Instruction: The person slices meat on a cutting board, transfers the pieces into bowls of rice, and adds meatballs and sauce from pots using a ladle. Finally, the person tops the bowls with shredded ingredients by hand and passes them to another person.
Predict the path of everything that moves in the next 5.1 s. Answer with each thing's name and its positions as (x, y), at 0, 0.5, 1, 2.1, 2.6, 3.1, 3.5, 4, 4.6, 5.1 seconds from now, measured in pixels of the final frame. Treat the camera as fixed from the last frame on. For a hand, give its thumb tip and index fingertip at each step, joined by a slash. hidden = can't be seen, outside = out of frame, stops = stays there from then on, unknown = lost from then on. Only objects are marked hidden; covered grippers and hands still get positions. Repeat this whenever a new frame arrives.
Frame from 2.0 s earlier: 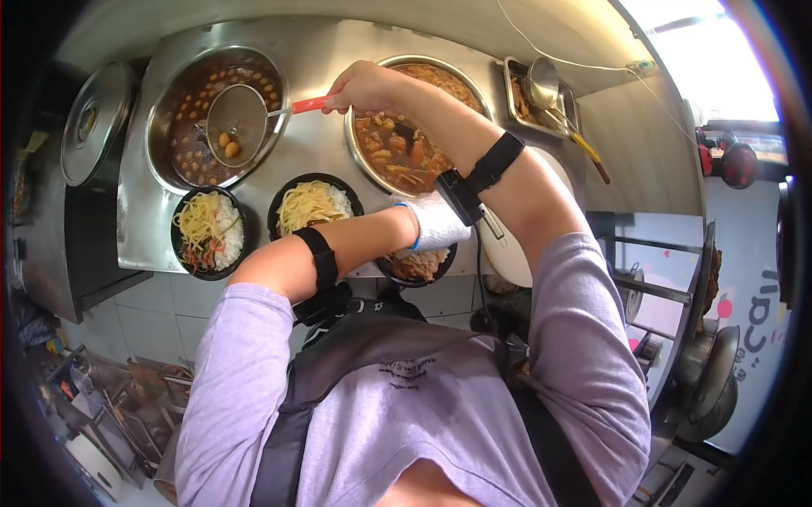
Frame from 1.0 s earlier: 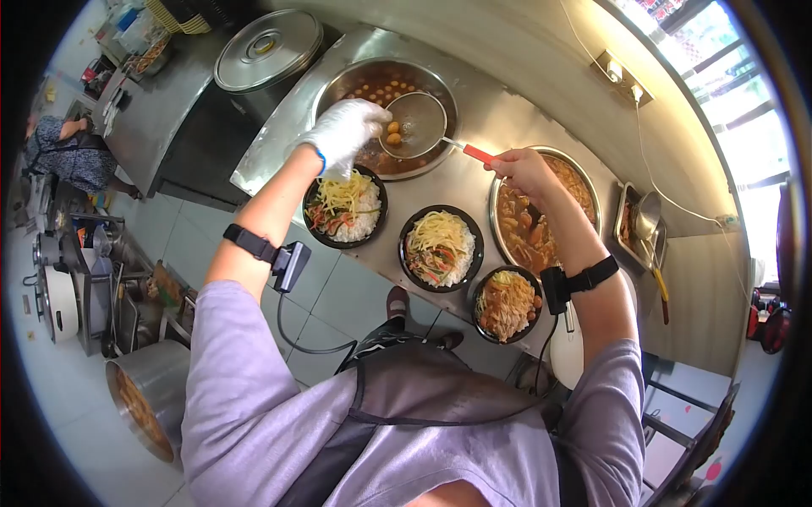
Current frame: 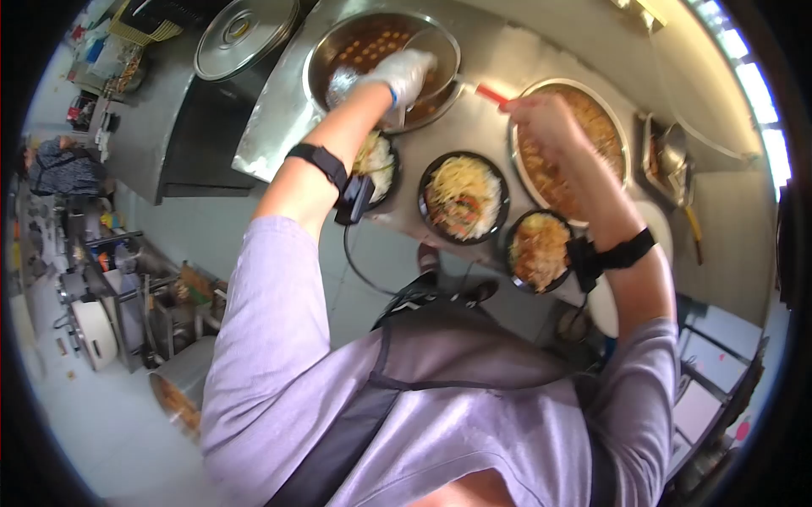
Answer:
red-handled mesh strainer: (438, 66) (417, 47) (440, 74) (403, 82) (647, 133) (708, 187) (683, 168) (690, 177) stops
chunk of braised meat: hidden hidden hidden (632, 237) (632, 237) (632, 237) (632, 237) (632, 237) (629, 247) (630, 270)
left hand: (418, 76)/(429, 70) (404, 74)/(409, 70) (487, 176)/(493, 180) (407, 126)/(411, 109) (383, 129)/(387, 96) (639, 246)/(627, 220) (699, 271)/(688, 251) (698, 264)/(691, 247) (638, 258)/(645, 257) (641, 285)/(641, 273)
right hand: (507, 112)/(503, 113) (491, 87)/(489, 96) (514, 107)/(520, 118) (473, 101)/(473, 102) (676, 238)/(666, 236) (717, 230)/(711, 233) (695, 208)/(694, 205) (667, 283)/(669, 271) (644, 332)/(645, 332) (653, 340)/(658, 334)

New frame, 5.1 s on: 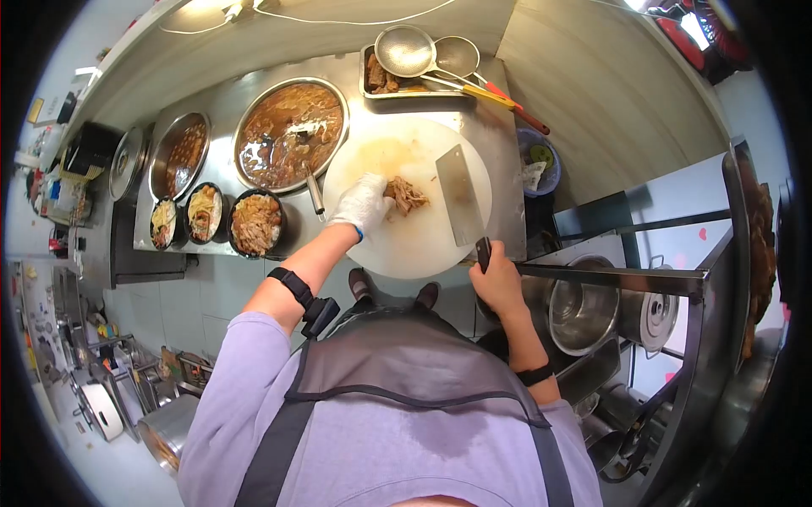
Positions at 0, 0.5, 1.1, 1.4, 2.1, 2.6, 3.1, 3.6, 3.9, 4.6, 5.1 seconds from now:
steel cleaver with dark handle: (461, 198) (431, 178) (395, 181) (392, 188) (382, 190) (415, 182) (424, 183) (414, 182) (407, 190) (392, 187) (390, 197)
chunk of braised meat: (384, 194) (381, 203) (379, 206) (380, 207) (381, 207) (376, 181) (383, 181) (361, 159) (356, 167) stops
left hand: (388, 201)/(383, 188) (383, 214)/(374, 204) (377, 223)/(370, 207) (375, 224)/(369, 209) (374, 224)/(364, 214) (370, 198)/(364, 180) (381, 199)/(385, 193) (360, 178)/(362, 175) (375, 213)/(377, 212) (369, 219)/(368, 219) (375, 224)/(367, 224)
right hand: (478, 259)/(489, 248) (450, 238)/(464, 229) (420, 239)/(433, 230) (414, 239)/(428, 232) (401, 241)/(415, 233) (429, 236)/(443, 230) (436, 238)/(448, 232) (422, 243)/(435, 239) (418, 245)/(430, 241) (413, 248)/(424, 246) (417, 260)/(429, 256)

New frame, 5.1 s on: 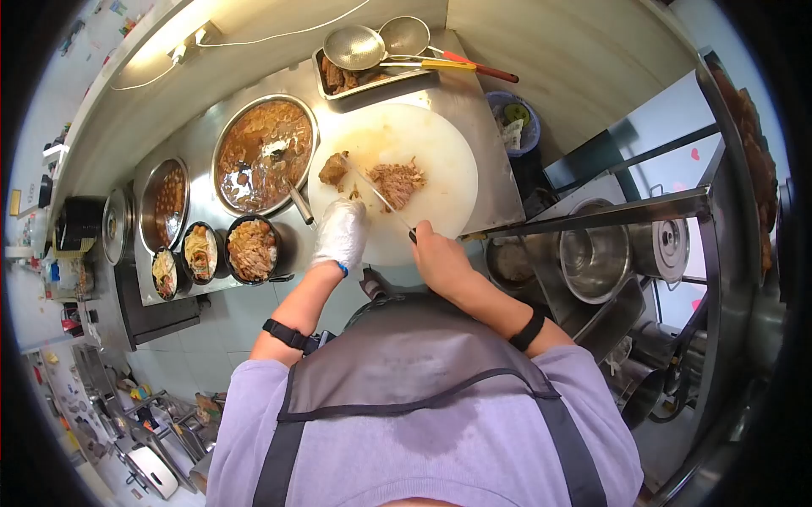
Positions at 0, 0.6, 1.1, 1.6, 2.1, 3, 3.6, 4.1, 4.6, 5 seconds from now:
steel cleaver with dark handle: (374, 190) (404, 177) (400, 181) (393, 186) (390, 194) (402, 174) (395, 189) (412, 184) (457, 191) (403, 203)
left hand: (365, 220)/(357, 222) (387, 214)/(375, 214) (383, 218)/(376, 219) (372, 221)/(370, 219) (372, 220)/(370, 220) (382, 212)/(380, 209) (383, 215)/(377, 214) (398, 208)/(380, 159) (422, 190)/(402, 153) (390, 176)/(369, 154)
right hand: (415, 244)/(426, 238) (437, 239)/(449, 234) (433, 236)/(444, 232) (421, 241)/(432, 236) (411, 247)/(420, 242) (418, 244)/(431, 242) (416, 248)/(429, 245) (443, 240)/(453, 234) (467, 237)/(472, 244) (409, 246)/(420, 251)

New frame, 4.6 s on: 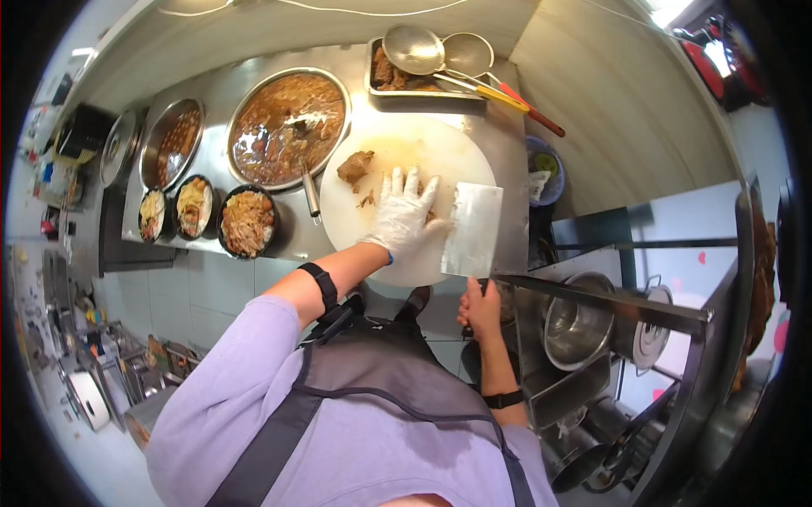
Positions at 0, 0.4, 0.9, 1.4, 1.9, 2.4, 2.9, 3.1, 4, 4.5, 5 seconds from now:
steel cleaver with dark handle: (472, 229) (417, 227) (215, 235) (210, 236) (387, 183) (457, 212) (465, 206) (463, 209) (394, 188) (385, 190) (380, 182)
chunk of braised meat: (355, 166) (355, 166) (355, 166) (355, 166) (355, 166) (372, 165) hidden hidden (392, 191) stops
left hand: (439, 219)/(431, 175) (414, 197)/(399, 166) (213, 200)/(208, 183) (204, 205)/(200, 186) (217, 167)/(211, 134) (373, 173)/(374, 162) (414, 196)/(418, 165) (422, 191)/(419, 158) (374, 209)/(369, 206) (369, 211)/(367, 205) (366, 215)/(363, 210)
right hand: (468, 278)/(470, 285) (409, 272)/(419, 279) (229, 256)/(241, 259) (230, 266)/(239, 269) (392, 250)/(401, 259) (469, 263)/(476, 273) (480, 259)/(485, 266) (478, 263)/(485, 263) (413, 246)/(429, 244) (408, 245)/(424, 244) (406, 245)/(421, 244)

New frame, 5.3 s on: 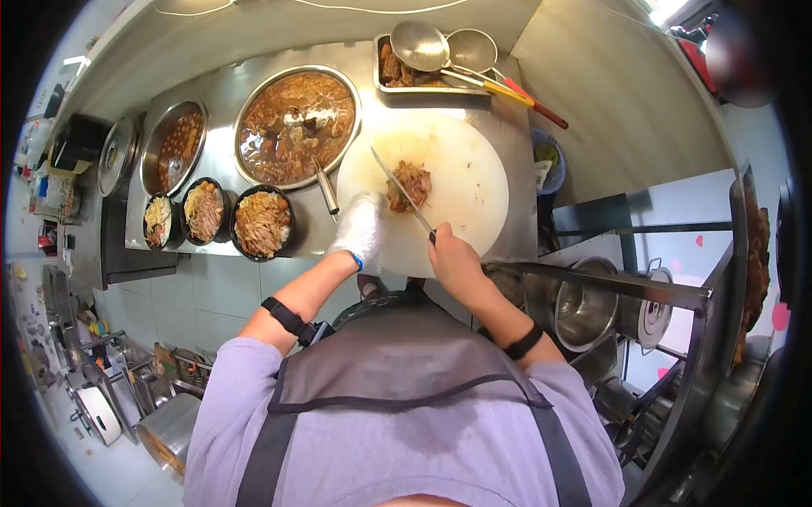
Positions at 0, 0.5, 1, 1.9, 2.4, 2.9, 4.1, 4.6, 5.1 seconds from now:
steel cleaver with dark handle: (400, 188) (411, 185) (434, 179) (409, 184) (424, 180) (411, 190) (483, 208) (433, 215) (345, 187)
chunk of braised meat: (409, 186) (409, 186) (409, 186) (409, 186) (409, 186) (409, 186) (425, 190) hidden hidden
left hand: (386, 212)/(382, 206) (400, 210)/(391, 201) (391, 201)/(391, 198) (383, 198)/(383, 196) (385, 194)/(384, 195) (380, 199)/(380, 198) (426, 202)/(428, 165) (436, 190)/(429, 155) (300, 149)/(283, 123)
right hand: (430, 242)/(443, 239) (439, 242)/(453, 239) (454, 232)/(468, 229) (438, 240)/(451, 237) (443, 238)/(456, 237) (436, 247)/(449, 244) (474, 260)/(481, 265) (410, 253)/(416, 262) (339, 226)/(350, 229)

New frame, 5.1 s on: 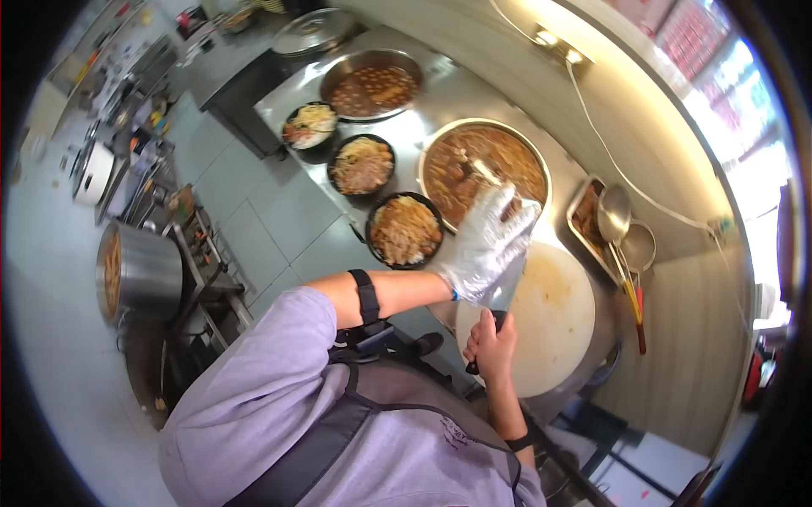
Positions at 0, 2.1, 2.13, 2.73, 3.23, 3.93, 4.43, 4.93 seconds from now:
steel cleaver with dark handle: (504, 283) (552, 349) stops
steel ladle: (481, 245) (481, 245) (481, 245) (485, 246) (488, 228) (484, 218) (485, 224) (485, 251)
sauce-covered piece of stewed meat: hidden hidden hidden hidden (488, 169) (482, 169) (477, 171) (529, 162)
left hand: (522, 241)/(531, 211) (427, 105)/(463, 112) (432, 114)/(466, 117) (478, 184)/(506, 183) (449, 130)/(468, 136) (464, 175)/(478, 146) (471, 163)/(469, 163) (532, 173)/(539, 165)
right hand: (482, 310)/(485, 318) (543, 394)/(553, 395) (543, 394)/(554, 394) (484, 259)/(473, 269) (489, 271)/(480, 282) (485, 274)/(476, 283) (474, 279)/(463, 288) (538, 351)/(559, 352)

